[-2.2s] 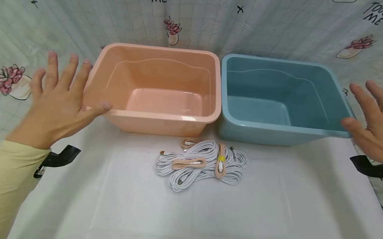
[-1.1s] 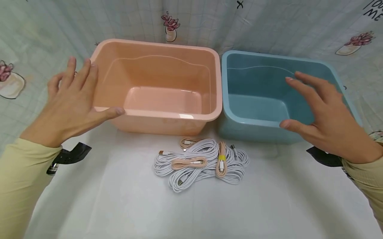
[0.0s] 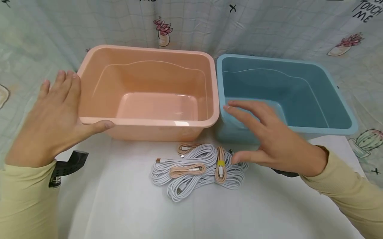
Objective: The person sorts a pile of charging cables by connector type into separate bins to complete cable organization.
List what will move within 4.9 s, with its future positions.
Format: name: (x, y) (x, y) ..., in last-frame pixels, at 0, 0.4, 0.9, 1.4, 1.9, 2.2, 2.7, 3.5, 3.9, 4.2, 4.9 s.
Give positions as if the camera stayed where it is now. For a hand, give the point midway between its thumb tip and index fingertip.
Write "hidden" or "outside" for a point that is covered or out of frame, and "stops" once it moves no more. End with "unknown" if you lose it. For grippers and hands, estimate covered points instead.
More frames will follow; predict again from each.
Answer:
coiled peach cable: (188, 171) (188, 171) (188, 171) (188, 171) (182, 172) (183, 172) (183, 174) (183, 177) (186, 175) (186, 176) (179, 163)
right hand: (228, 135) (205, 151) (185, 170) (181, 179) (182, 175) (183, 173) (183, 175) (184, 178) (185, 176) (184, 178) (179, 164)

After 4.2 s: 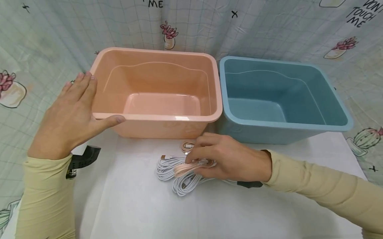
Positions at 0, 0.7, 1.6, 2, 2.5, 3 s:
coiled peach cable: (193, 167) (187, 151) (185, 102) (179, 84) (171, 70) (166, 65)
right hand: (191, 170) (188, 155) (186, 107) (180, 89) (170, 75) (166, 70)

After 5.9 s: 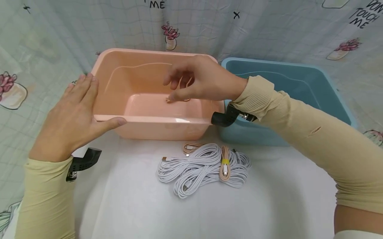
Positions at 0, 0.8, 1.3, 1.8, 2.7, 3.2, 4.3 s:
right hand: (166, 93) (187, 144) (206, 159) (215, 161) (223, 166) (226, 170) (226, 173)

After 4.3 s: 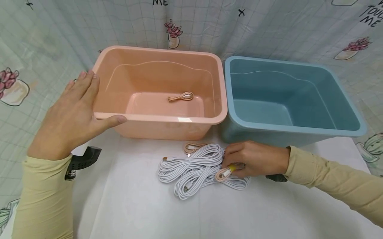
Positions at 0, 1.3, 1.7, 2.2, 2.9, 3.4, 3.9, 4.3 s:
peach cable with yellow tie: (229, 171) (224, 165) (221, 167) (219, 155) (208, 126) (198, 109) (189, 92) (178, 78)
right hand: (228, 174) (222, 171) (219, 172) (218, 156) (210, 128) (198, 112) (189, 95) (178, 82)

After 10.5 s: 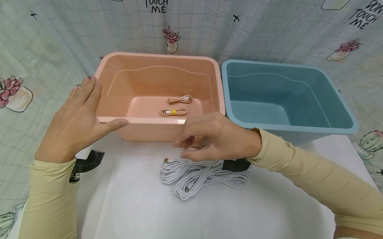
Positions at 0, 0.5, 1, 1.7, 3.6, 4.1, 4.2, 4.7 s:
small coiled peach cable: hidden hidden hidden (191, 152) hidden hidden hidden (181, 153)
right hand: (179, 155) (181, 162) (187, 156) (189, 152) unknown

